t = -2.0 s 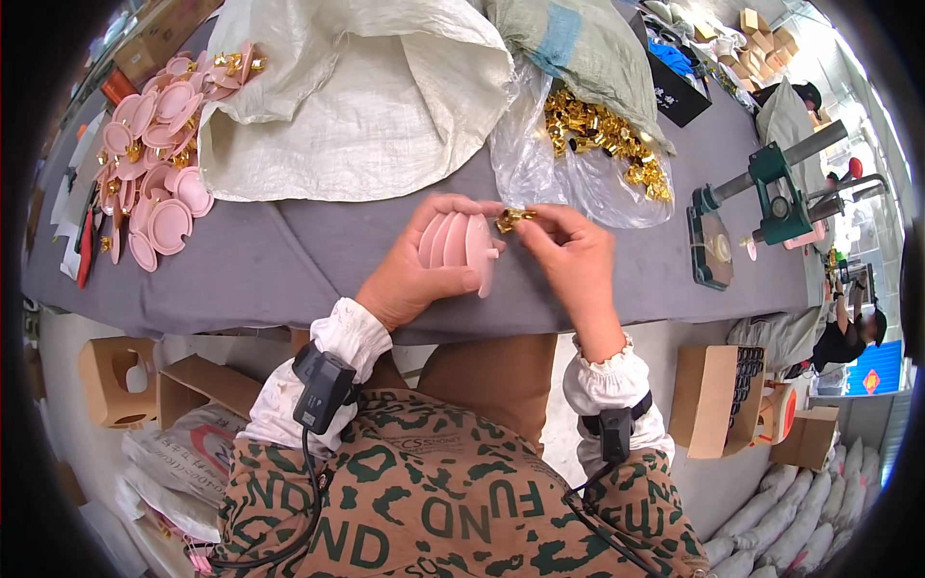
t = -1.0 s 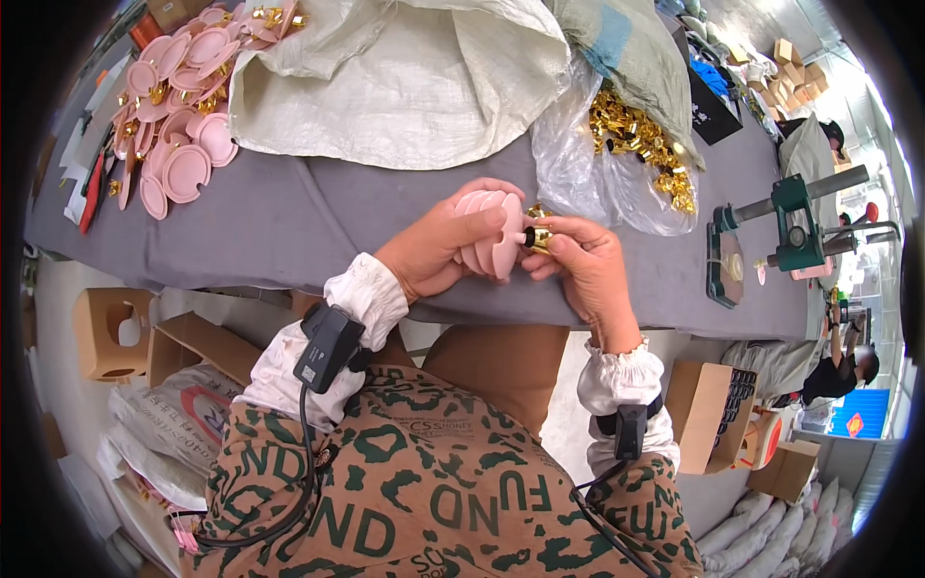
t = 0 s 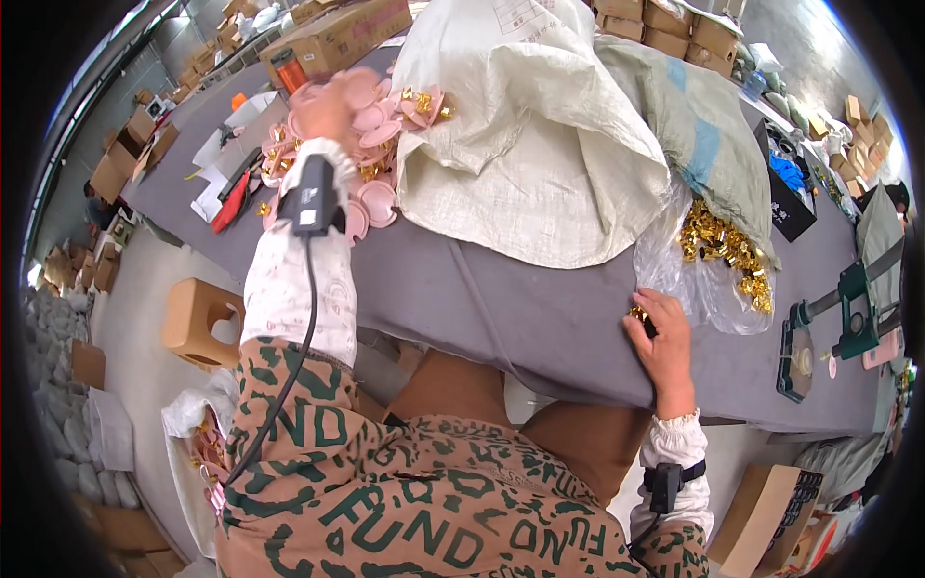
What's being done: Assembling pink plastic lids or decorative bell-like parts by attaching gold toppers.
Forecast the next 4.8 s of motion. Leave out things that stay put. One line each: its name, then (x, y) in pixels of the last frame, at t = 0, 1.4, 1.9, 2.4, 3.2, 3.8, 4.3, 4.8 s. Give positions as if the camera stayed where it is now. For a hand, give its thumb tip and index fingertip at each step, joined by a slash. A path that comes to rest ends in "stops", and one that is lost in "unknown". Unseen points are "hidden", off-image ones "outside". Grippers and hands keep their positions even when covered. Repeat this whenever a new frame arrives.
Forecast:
stack of pink plastic lids: (341, 95) (584, 345) (552, 325) (395, 140) (601, 318) (591, 320) (399, 90) (539, 294)
gold topper: (637, 312) (610, 351) (580, 339) hidden hidden hidden hidden hidden
gold topper: hidden hidden hidden hidden (658, 310) (619, 327) hidden hidden
left hand: (344, 78)/(328, 82) (600, 370)/(604, 310) (557, 349)/(572, 300) (408, 136)/(415, 125) (586, 270)/(621, 285) (609, 321)/(606, 296) (445, 97)/(436, 96) (516, 242)/(562, 262)
right hand: (632, 322)/(640, 300) (606, 359)/(610, 339) (605, 346)/(602, 324) (681, 318)/(678, 309) (665, 321)/(674, 296) (611, 345)/(618, 323) (655, 332)/(657, 312) (709, 264)/(710, 251)

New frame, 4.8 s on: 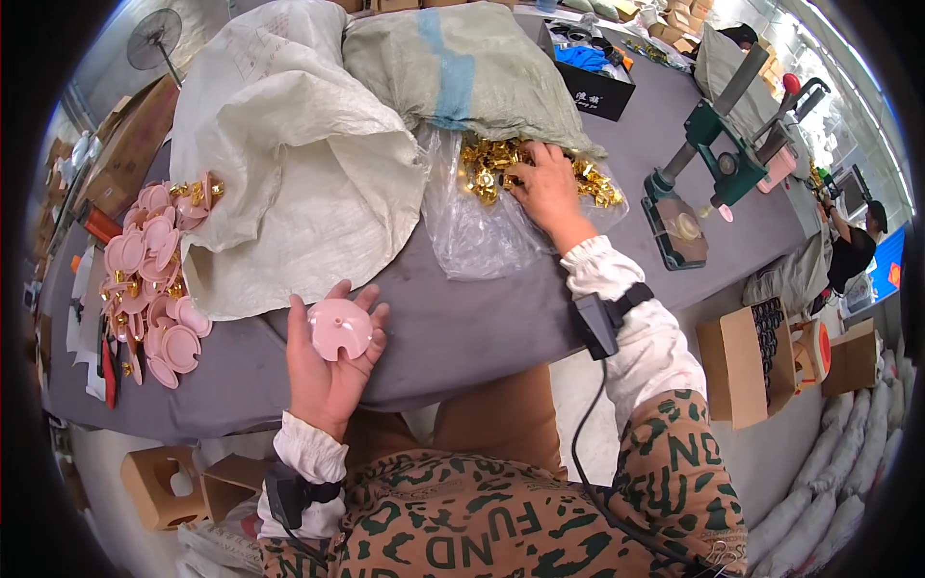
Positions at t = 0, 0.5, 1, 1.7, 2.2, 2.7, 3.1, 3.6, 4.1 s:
stack of pink plastic lids: (340, 329) (417, 304) (385, 306) hidden hidden hidden hidden hidden hidden
white woven sack: (296, 159) (296, 159) (296, 159) (269, 158) (301, 163) (275, 138) (279, 130) (276, 161) (285, 159)
gold topper: (512, 179) (445, 295) (424, 318) hidden hidden hidden hidden hidden hidden
left hand: (292, 296)/(345, 285) (368, 262)/(434, 261) (373, 304)/(389, 266) (331, 208)/(346, 196) (185, 137)/(180, 125) (223, 156)/(216, 145) unknown
right hand: (518, 186)/(512, 174) (461, 305)/(451, 276) (418, 334)/(411, 311) (420, 180)/(417, 154) (411, 178)/(439, 123) (368, 259)/(358, 230) (371, 252)/(366, 223) (407, 264)/(400, 236) (411, 217)/(421, 173)

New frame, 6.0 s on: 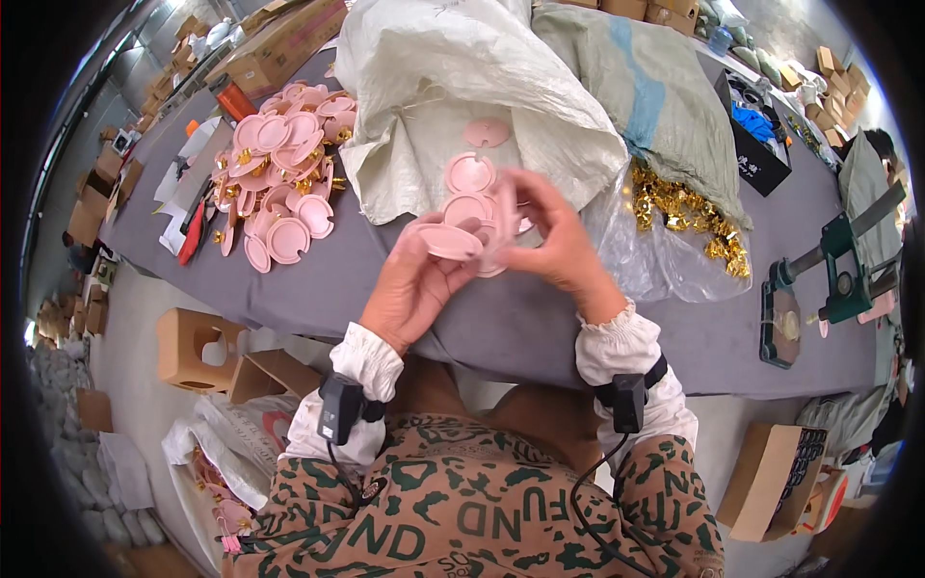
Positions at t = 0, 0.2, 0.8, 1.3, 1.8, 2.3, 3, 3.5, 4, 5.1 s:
stack of pink plastic lids: (448, 241) (470, 265) (413, 299) (437, 299) (427, 298) (441, 314) (515, 316) (521, 309) (521, 309) (377, 225)
gold topper: hidden hidden hidden hidden hidden hidden (668, 222) (647, 246) (553, 312) hidden
pink plastic lid: (504, 217) (490, 278) hidden hidden hidden hidden hidden hidden hidden hidden
pink plastic lid: hidden (476, 240) (480, 250) (438, 292) hidden hidden hidden hidden hidden hidden
pink plastic lid: (467, 211) (467, 211) (467, 211) (467, 211) (474, 215) (449, 317) hidden hidden hidden hidden
left hand: (437, 246)/(453, 214) (437, 275)/(459, 266) (375, 287)/(425, 262) (410, 270)/(444, 254) (404, 283)/(438, 256) (424, 287)/(461, 267) (486, 276)/(530, 277) (495, 275)/(534, 269) (517, 276)/(538, 267) (326, 191)/(370, 182)
right hand: (491, 276)/(485, 193) (475, 309)/(498, 232) (479, 290)/(471, 215) (447, 321)/(463, 279) (485, 232)/(473, 214) (465, 295)/(460, 271) (666, 235)/(673, 209) (654, 257)/(662, 234) (563, 329)/(553, 309) (681, 280)/(689, 257)

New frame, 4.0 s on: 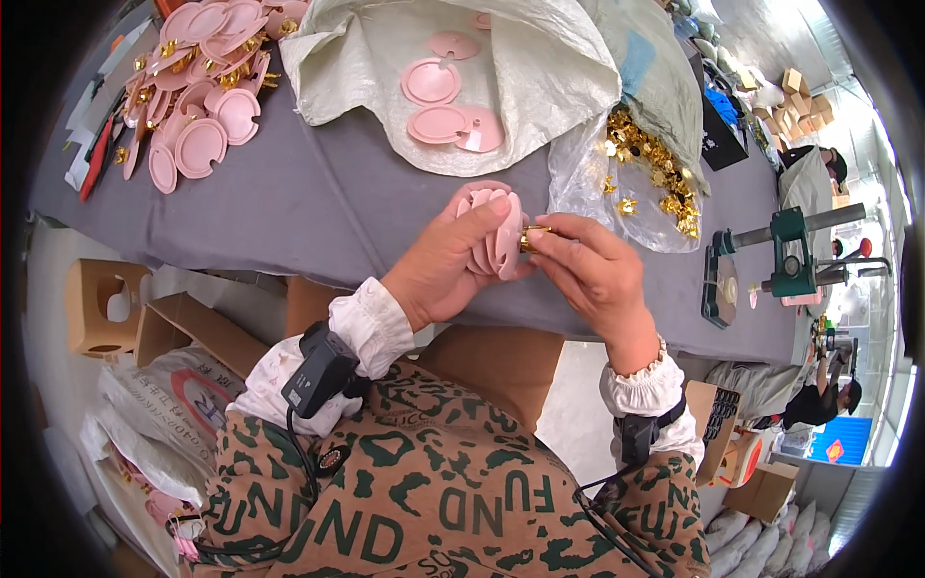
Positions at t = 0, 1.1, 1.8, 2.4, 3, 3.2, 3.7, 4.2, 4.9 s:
stack of pink plastic lids: (490, 233) (321, 118) (500, 232) (484, 230) (322, 93) (425, 214) (499, 235) (506, 253) (250, 24)
gold topper: (626, 207) (626, 207) (543, 232) (517, 243) hidden hidden hidden hidden hidden
gold topper: (608, 186) (608, 186) (608, 186) (608, 186) (608, 186) (608, 186) (613, 206) (539, 258) (268, 19)
left hand: (495, 193)/(509, 187) (266, 70)/(323, 64) (501, 184)/(530, 196) (508, 238)/(498, 194) (280, 50)/(332, 52) (382, 155)/(441, 161) (467, 176)/(517, 192) (522, 210)/(535, 214) (232, 4)/outside
right hand: (539, 260)/(536, 235) (639, 226)/(648, 206) (553, 251)/(553, 232) (519, 266)/(525, 230) (629, 220)/(629, 204) (632, 193)/(637, 173) (603, 223)/(613, 197) (545, 269)/(540, 246) (617, 185)/(619, 168)

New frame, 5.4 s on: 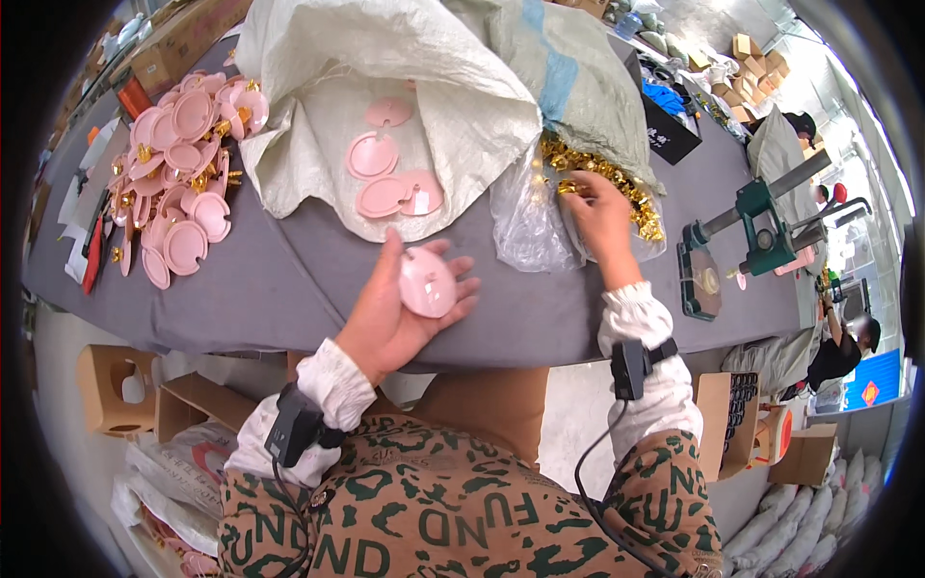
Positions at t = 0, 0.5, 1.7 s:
stack of pink plastic lids: (426, 282) (477, 276) (452, 291)
gold topper: (568, 188) (492, 270) (472, 297)
left hand: (390, 227)/(450, 245) (443, 218)/(506, 242) (463, 305)/(461, 252)
right hand: (575, 199)/(577, 176) (506, 285)/(499, 269) (474, 310)/(472, 290)

